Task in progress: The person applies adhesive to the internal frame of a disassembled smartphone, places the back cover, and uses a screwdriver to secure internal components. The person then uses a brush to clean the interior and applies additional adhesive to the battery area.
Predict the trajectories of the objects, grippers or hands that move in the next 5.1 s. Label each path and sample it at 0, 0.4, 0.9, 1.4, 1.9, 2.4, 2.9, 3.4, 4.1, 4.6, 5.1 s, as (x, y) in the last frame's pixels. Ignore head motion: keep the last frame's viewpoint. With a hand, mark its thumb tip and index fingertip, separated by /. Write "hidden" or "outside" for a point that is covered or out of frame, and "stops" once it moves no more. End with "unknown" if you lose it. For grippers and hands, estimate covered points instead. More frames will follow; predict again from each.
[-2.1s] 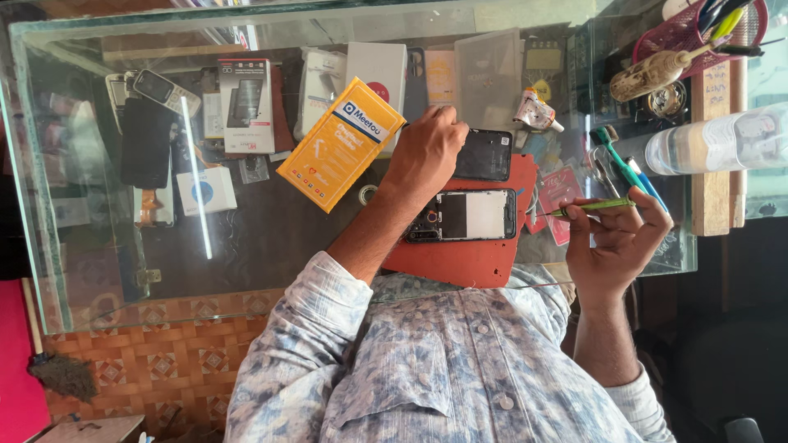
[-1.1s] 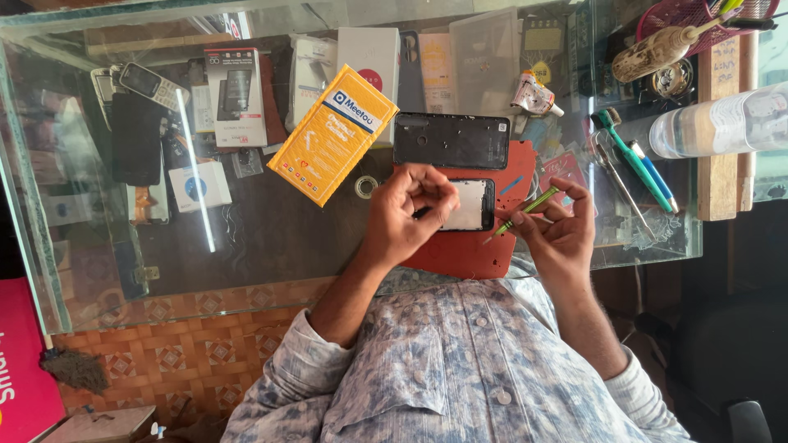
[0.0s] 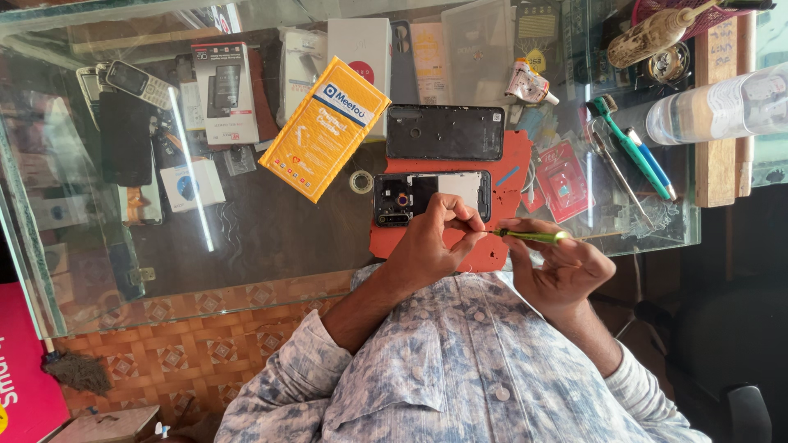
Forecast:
green precision screwdriver: (529, 235) (507, 223) (506, 221) (507, 221) (508, 224) (503, 219) (500, 217) (507, 222) (510, 220) (543, 221) (530, 234)
left hand: (479, 236)/(461, 214) (477, 226)/(476, 195) (461, 224)/(472, 207) (465, 222)/(470, 193) (465, 220)/(471, 190) (435, 131)/(438, 122) (446, 130)/(449, 122) (439, 124)/(446, 113) (464, 134)/(460, 130) (468, 219)/(454, 197) (478, 228)/(458, 197)
right hand: (514, 239)/(564, 236) (508, 227)/(533, 223) (505, 227)/(533, 214) (504, 227)/(532, 215) (491, 226)/(518, 219) (493, 226)/(520, 214) (489, 230)/(512, 215) (488, 227)/(526, 220) (496, 226)/(530, 216) (516, 224)/(580, 222) (506, 234)/(566, 239)

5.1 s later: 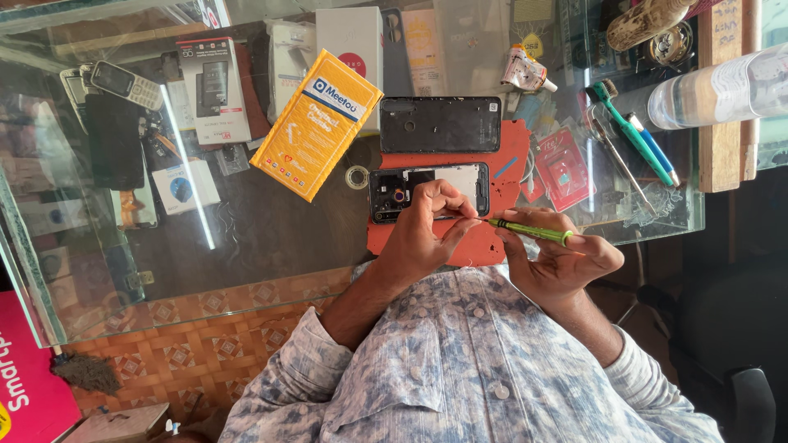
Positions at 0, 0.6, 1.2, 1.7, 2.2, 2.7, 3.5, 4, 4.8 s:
green precision screwdriver: (527, 229) (508, 198) (506, 196) (500, 191) (499, 193) (501, 196) (542, 194) (529, 216) (504, 181)
left hand: (474, 223)/(453, 192) (475, 202)/(463, 178) (452, 191)/(464, 173) (439, 117)/(450, 100) (445, 141)/(449, 140) (448, 132)/(447, 136) (459, 164)/(447, 150) (471, 212)/(447, 197) (450, 197)/(463, 176)
right hand: (503, 229)/(564, 233) (503, 204)/(530, 201) (484, 198)/(528, 196) (482, 197)/(517, 185) (486, 205)/(512, 188) (481, 194)/(511, 187) (518, 198)/(578, 196) (504, 218)/(564, 220) (497, 191)/(521, 178)

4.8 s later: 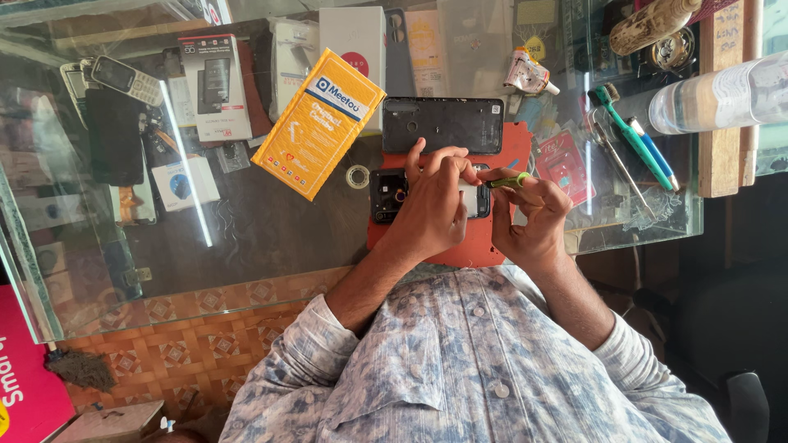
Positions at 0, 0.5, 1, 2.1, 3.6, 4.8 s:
green precision screwdriver: (507, 181) (509, 175) (532, 187) (559, 189) (512, 173) (506, 168)
left hand: (453, 197)/(467, 175) (436, 179)/(453, 161) (473, 212)/(477, 200) (477, 203)/(469, 195) (453, 189)/(468, 163) (480, 217)/(468, 178)
right hand: (500, 191)/(525, 178) (494, 185)/(535, 170) (511, 203)/(558, 180) (534, 201)/(596, 185) (503, 184)/(531, 173) (488, 183)/(527, 167)

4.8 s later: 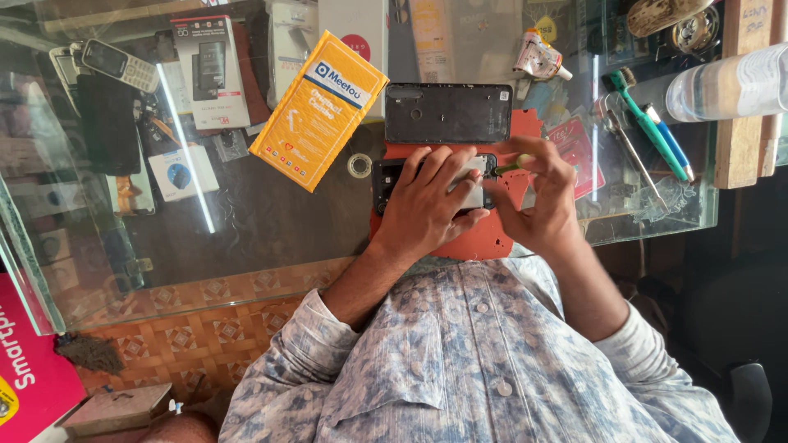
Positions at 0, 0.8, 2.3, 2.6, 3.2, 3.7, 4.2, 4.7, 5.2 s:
green precision screwdriver: (511, 166) (507, 172) (557, 159) (568, 165) (577, 167) (542, 228) (517, 232) (517, 160) (523, 152)
left hand: (483, 216)/(472, 175) (480, 216)/(471, 177) (483, 114)/(487, 99) (479, 106)/(481, 111) (461, 137)/(454, 129) (458, 218)/(433, 195) (468, 216)/(447, 193) (453, 182)/(471, 139) (451, 175)/(471, 136)
right hand: (493, 180)/(533, 166) (487, 180)/(528, 167) (539, 176)/(540, 160) (550, 182)/(552, 168) (556, 187)/(554, 175) (516, 229)/(591, 235) (497, 232)/(546, 233) (507, 171)/(537, 161) (512, 164)/(544, 155)

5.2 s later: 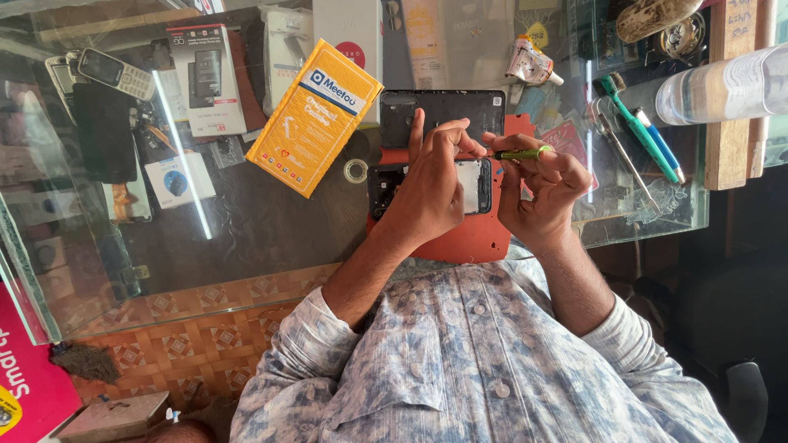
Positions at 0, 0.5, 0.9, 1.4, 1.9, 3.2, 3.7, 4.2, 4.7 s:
green precision screwdriver: (520, 154) (513, 153) (513, 150) (511, 151) (509, 151) (505, 154) (515, 156) (518, 175) (517, 181)
left hand: (448, 177)/(468, 138) (455, 182)/(468, 150) (480, 219)/(466, 160) stops
right hand: (510, 165)/(541, 157) (499, 160)/(534, 150) (485, 159)/(533, 142) (483, 160)/(530, 144) (484, 157)/(529, 143) (487, 162)/(523, 149) (499, 163)/(531, 160) (501, 183)/(542, 177) (502, 186)/(542, 184)

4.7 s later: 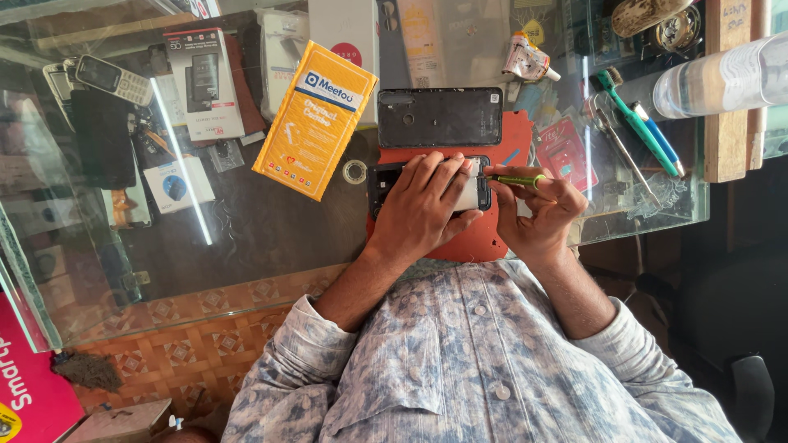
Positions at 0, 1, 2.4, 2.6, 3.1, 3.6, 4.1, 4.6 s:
green precision screwdriver: (515, 180) (520, 188) (517, 210) (516, 211) (515, 211) (518, 209) (511, 212) (512, 205)
left hand: (481, 215)/(464, 162) (478, 215)/(447, 160) (476, 213)/(447, 160) (476, 212)/(449, 160) (438, 125)/(423, 128) (437, 126)/(425, 128) (355, 172)/(347, 167) (365, 201)/(362, 194)
right hand: (500, 185)/(540, 182) (499, 193)/(544, 188) (500, 213)/(538, 210) (499, 215)/(539, 212) (499, 215)/(538, 212) (500, 212)/(541, 209) (483, 217)/(527, 211) (494, 206)/(535, 199)

